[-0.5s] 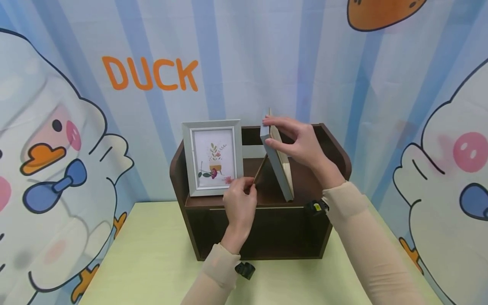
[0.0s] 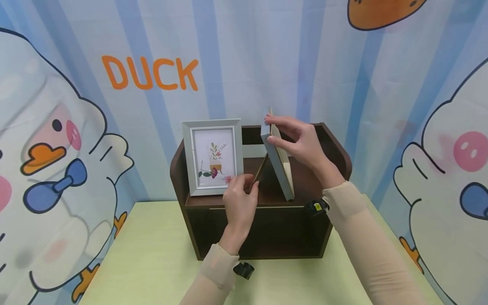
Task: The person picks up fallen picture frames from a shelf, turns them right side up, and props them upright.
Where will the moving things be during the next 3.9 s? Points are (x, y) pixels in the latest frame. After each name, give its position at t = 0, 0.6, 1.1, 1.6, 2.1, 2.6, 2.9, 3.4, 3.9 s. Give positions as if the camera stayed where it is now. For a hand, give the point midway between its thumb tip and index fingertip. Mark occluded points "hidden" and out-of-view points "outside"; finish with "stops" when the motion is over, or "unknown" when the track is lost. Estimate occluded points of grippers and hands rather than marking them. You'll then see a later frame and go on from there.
left hand: (255, 177) (269, 154) (275, 157) (268, 156) (258, 155) (257, 159) (256, 157) (258, 155) (255, 159)
right hand: (267, 132) (279, 133) (275, 140) (277, 142) (289, 146) (300, 151) (304, 155) (307, 161) (306, 163)

